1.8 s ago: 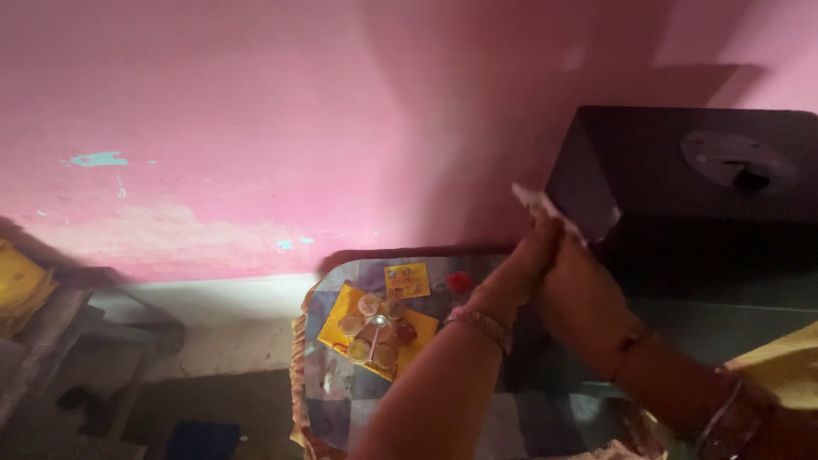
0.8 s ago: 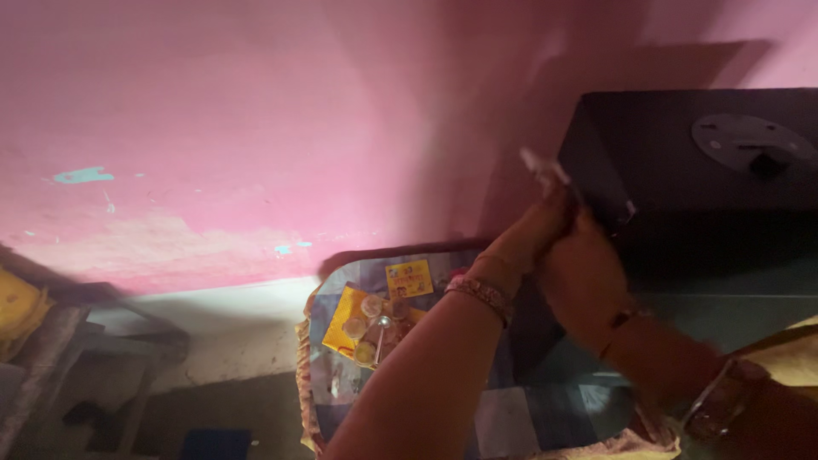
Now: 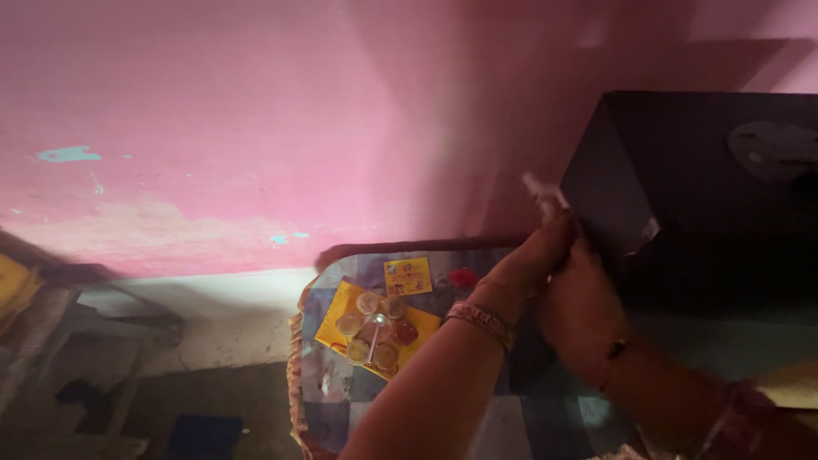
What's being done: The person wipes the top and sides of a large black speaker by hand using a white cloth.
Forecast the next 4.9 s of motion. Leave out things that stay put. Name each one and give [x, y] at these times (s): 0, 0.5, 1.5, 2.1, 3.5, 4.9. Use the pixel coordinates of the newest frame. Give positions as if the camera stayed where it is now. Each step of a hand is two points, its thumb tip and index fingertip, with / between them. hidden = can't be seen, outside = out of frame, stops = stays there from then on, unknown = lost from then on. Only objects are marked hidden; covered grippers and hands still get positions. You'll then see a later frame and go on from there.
white cloth: [547, 198] [566, 156] [521, 328] [516, 370] [793, 225] [703, 274]
left hand: [577, 206]/[583, 215] [580, 190]/[565, 157] [542, 323]/[540, 315] [529, 368]/[541, 372] [736, 307]/[765, 248] [679, 335]/[720, 293]
right hand: [557, 294]/[570, 269] [544, 280]/[560, 255] [542, 411]/[521, 378] [536, 427]/[522, 409] [737, 286]/[790, 227] [690, 324]/[715, 287]

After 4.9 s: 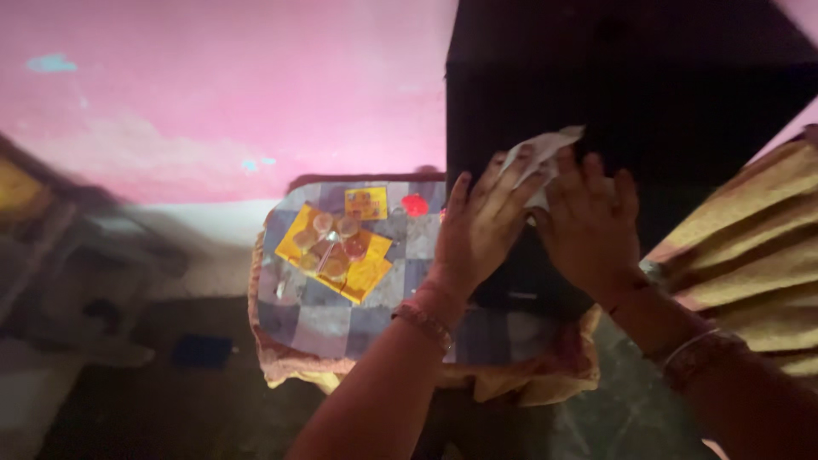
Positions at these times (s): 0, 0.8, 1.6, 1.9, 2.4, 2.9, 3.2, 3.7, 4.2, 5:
white cloth: [539, 161] [536, 185] [566, 226] [597, 235] [562, 247] [524, 256] [584, 196] [519, 132] [531, 134] [584, 224]
left hand: [516, 214]/[538, 172] [532, 203]/[538, 161] [558, 232]/[575, 196] [591, 235]/[617, 206] [544, 252]/[564, 218] [514, 255]/[528, 223] [576, 193]/[594, 164] [509, 202]/[522, 152] [555, 187]/[564, 128] [587, 265]/[627, 251]
right hand: [536, 210]/[555, 175] [542, 206]/[552, 174] [582, 240]/[600, 204] [608, 243]/[633, 214] [582, 263]/[578, 229] [543, 269]/[539, 237] [594, 214]/[615, 173] [521, 176]/[525, 115] [579, 181]/[585, 116] [577, 255]/[623, 246]

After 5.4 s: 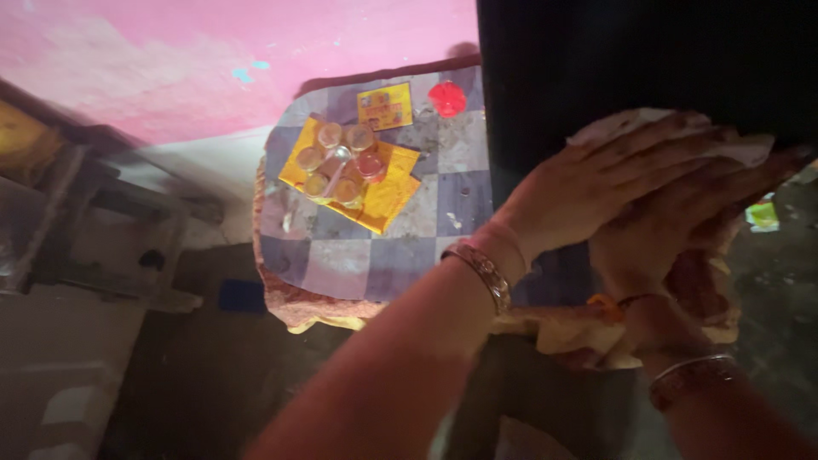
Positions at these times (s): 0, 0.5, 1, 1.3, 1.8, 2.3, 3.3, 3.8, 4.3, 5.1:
white cloth: [665, 128] [718, 123] [623, 215] [603, 207] [514, 212] [581, 242] [494, 195] outside outside hidden
left hand: [639, 177]/[713, 145] [704, 170]/[776, 136] [593, 247]/[642, 232] [543, 235]/[587, 212] [539, 261]/[516, 215] [623, 284]/[581, 246] [547, 229]/[502, 185] [675, 106]/outside outside unknown
right hand: [641, 179]/[699, 158] [662, 176]/[734, 154] [584, 235]/[621, 212] [554, 232]/[589, 202] [545, 239]/[525, 208] [589, 270]/[538, 251] [543, 201]/[513, 173] [802, 34]/outside outside unknown

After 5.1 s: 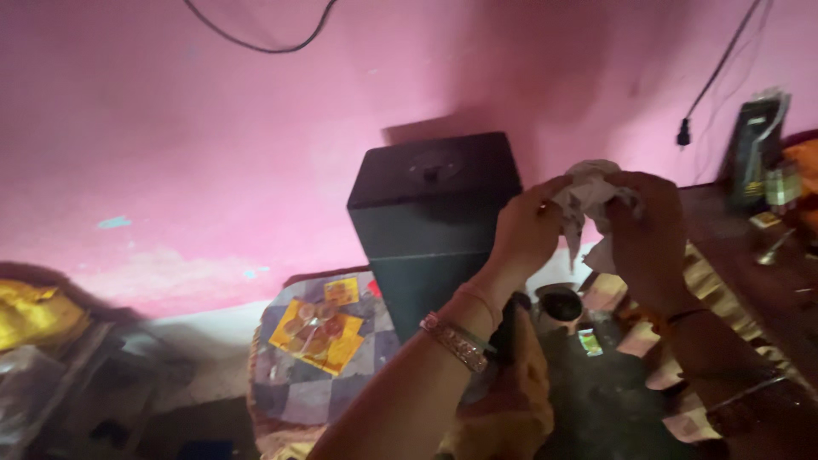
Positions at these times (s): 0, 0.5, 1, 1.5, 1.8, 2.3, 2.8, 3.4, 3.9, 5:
white cloth: [588, 202] [612, 137] [603, 188] [574, 196] [558, 200] [532, 206] [524, 203] [532, 196] [536, 188] [538, 195]
left hand: [555, 205]/[569, 179] [616, 118]/[611, 111] [606, 137]/[591, 154] [553, 219]/[543, 217] [553, 235]/[543, 232] [540, 180]/[531, 173] [529, 169]/[528, 172] [535, 185]/[533, 181] [536, 173]/[527, 176] [561, 221]/[549, 208]
right hand: [614, 204]/[616, 181] [638, 163]/[625, 135] [591, 197]/[589, 169] [535, 253]/[533, 246] [522, 263]/[520, 256] [547, 201]/[543, 186] [530, 226]/[534, 199] [538, 206]/[527, 206] [544, 202]/[531, 197] [533, 221]/[520, 219]

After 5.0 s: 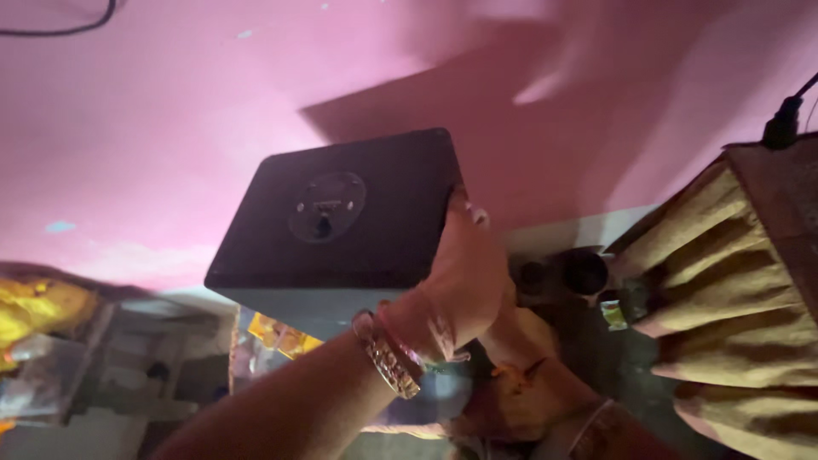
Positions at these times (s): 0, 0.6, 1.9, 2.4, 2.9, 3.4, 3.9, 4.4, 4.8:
white cloth: [478, 217] [472, 194] [489, 281] [489, 289] [475, 272] [475, 273] [467, 276] [455, 297] [430, 256]
left hand: [490, 293]/[482, 256] [484, 271]/[477, 208] [489, 358]/[491, 310] [513, 351]/[495, 314] [491, 327]/[477, 278] [483, 272]/[493, 247] [470, 290]/[473, 261] [495, 352]/[469, 296] [440, 334]/[418, 285]
right hand: [477, 252]/[465, 237] [508, 250]/[496, 240] [504, 305]/[496, 298] [488, 293]/[487, 297] [454, 295]/[462, 310] [457, 277]/[468, 296] [445, 277]/[456, 297] [433, 301]/[448, 312] [408, 334]/[416, 297]

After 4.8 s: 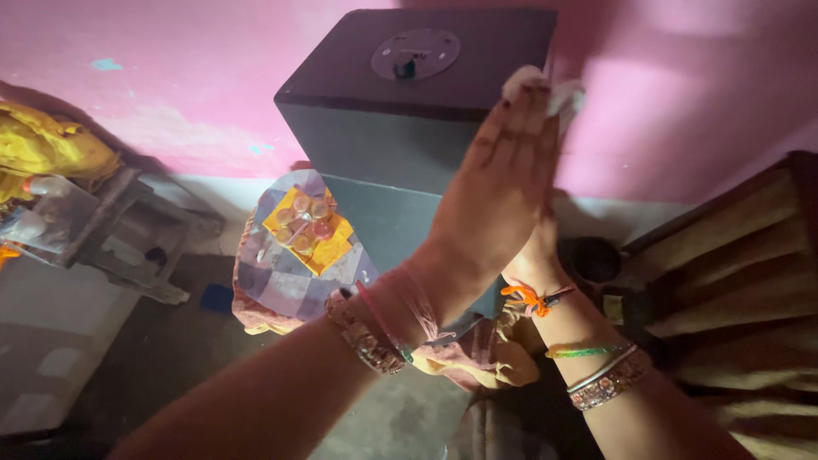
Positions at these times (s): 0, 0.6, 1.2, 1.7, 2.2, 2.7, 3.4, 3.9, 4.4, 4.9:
white cloth: [552, 95] [530, 156] [548, 123] [553, 89] [543, 129] [551, 70] [553, 133] [553, 27] [542, 161] [535, 150]
left hand: [544, 173]/[552, 95] [537, 239]/[533, 211] [549, 212]/[551, 169] [559, 165]/[552, 133] [543, 200]/[532, 180] [546, 194]/[556, 131] [552, 213]/[554, 159] [526, 163]/[556, 70] [524, 225]/[538, 171] [548, 257]/[564, 198]
right hand: [478, 201]/[498, 165] [525, 171]/[528, 173] [539, 113]/[535, 164] [545, 68]/[546, 129] [537, 89]/[541, 143] [547, 71]/[542, 134] [547, 111]/[543, 154] [541, 107]/[530, 147] [543, 136]/[531, 169] [521, 179]/[514, 196]

